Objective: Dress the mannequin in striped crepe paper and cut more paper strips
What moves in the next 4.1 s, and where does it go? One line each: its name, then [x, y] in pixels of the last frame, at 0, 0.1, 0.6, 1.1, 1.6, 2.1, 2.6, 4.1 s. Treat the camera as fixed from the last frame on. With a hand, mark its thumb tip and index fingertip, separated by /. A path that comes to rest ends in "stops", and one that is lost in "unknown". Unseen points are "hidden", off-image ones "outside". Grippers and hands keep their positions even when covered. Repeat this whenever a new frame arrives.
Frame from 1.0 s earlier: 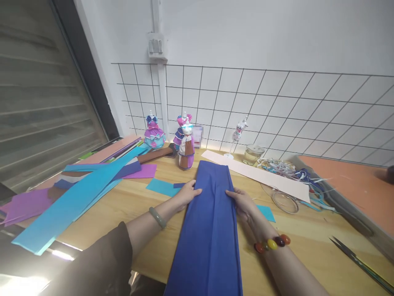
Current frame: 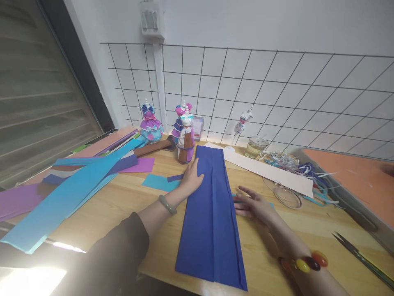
wide dark blue crepe paper sheet: [210, 202] [210, 202] [211, 192] [212, 194] [215, 192] [220, 193] stops
black and yellow scissors: [366, 261] [366, 261] [366, 261] [366, 261] [366, 261] [366, 261] [364, 259] [286, 289]
right hand: [235, 195]/[237, 187] [236, 205]/[238, 195] [234, 244]/[235, 226] [244, 263]/[245, 245] [266, 253]/[265, 236] [282, 258]/[280, 240] [369, 265]/[362, 260] [285, 282]/outside

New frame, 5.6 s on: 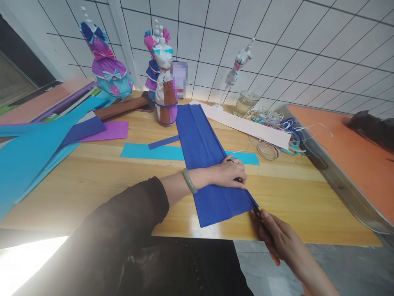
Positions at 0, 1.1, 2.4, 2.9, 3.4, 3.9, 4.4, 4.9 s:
black and yellow scissors: [259, 216] [260, 214] [257, 205] [255, 201] [249, 196] [249, 195] [247, 192] [244, 186]
left hand: [244, 190]/[242, 187] [246, 190]/[240, 187] [241, 179]/[235, 178] [241, 178]/[235, 178] [241, 179]/[235, 179] [239, 177]/[236, 178] [234, 170]/[232, 173] [236, 170]/[233, 173]
right hand: [259, 210]/[267, 233] [258, 209]/[261, 226] [255, 204]/[258, 220] [253, 200]/[260, 219] [249, 192]/[251, 207] [248, 192]/[250, 206] [246, 191]/[246, 206] [244, 185]/[246, 199]

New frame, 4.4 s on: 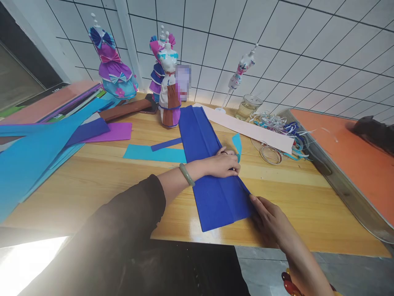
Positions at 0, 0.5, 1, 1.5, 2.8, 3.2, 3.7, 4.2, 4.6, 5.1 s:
black and yellow scissors: [250, 197] [247, 190] [246, 189] [246, 189] [245, 188] [241, 182] stops
right hand: [249, 196]/[249, 210] [246, 189]/[249, 204] [245, 188]/[247, 203] [244, 188]/[247, 203] [244, 188]/[247, 203] [239, 182]/[242, 196] [237, 181]/[241, 196] stops

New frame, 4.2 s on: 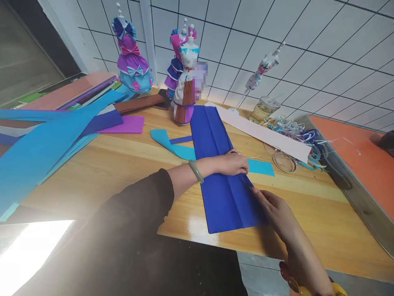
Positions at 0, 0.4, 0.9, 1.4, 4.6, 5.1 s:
wide dark blue crepe paper sheet: [215, 154] [216, 154] [216, 154] [216, 154] [268, 185] [252, 179]
black and yellow scissors: [251, 188] [251, 186] [252, 186] [252, 186] hidden [312, 235]
left hand: [246, 172]/[244, 177] [247, 172]/[246, 176] [247, 172]/[249, 175] [247, 172]/[249, 175] [228, 169]/[227, 171] [218, 160]/[217, 162]

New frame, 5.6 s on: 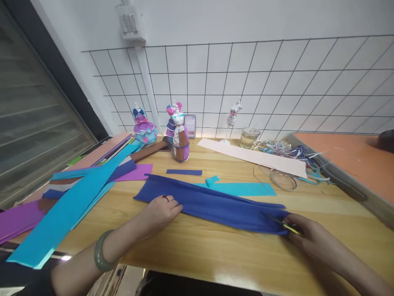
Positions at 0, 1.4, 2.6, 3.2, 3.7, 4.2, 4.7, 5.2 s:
left hand: [172, 210]/[178, 211] [203, 175]/[208, 176] [226, 177]/[226, 180] [225, 177]/[227, 180] [228, 179]/[231, 177] [230, 179]/[228, 183] stops

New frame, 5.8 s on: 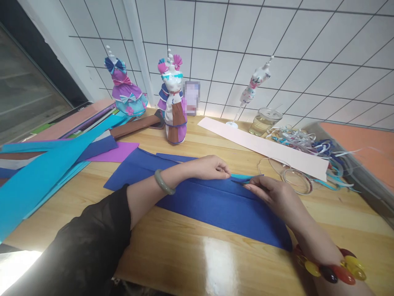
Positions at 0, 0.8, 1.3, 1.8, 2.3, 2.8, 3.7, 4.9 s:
wide dark blue crepe paper sheet: [201, 197] [199, 195] [199, 196] [198, 194] [198, 194] [197, 192] [193, 192] [191, 192]
black and yellow scissors: [246, 183] [246, 183] [239, 181] [236, 179] [236, 180] [235, 180] [231, 180] [230, 179]
left hand: [228, 178]/[229, 179] [224, 177]/[224, 177] [224, 178]/[225, 178] [222, 177]/[224, 176] [223, 177]/[224, 178] [211, 174]/[213, 175] [211, 175]/[213, 177] [206, 174]/[206, 175]
right hand: [247, 188]/[248, 188] [247, 187]/[249, 187] [237, 185]/[240, 184] [234, 184]/[237, 182] [235, 184]/[237, 183] [235, 184]/[238, 184] [229, 184]/[232, 183] [227, 184]/[230, 183]

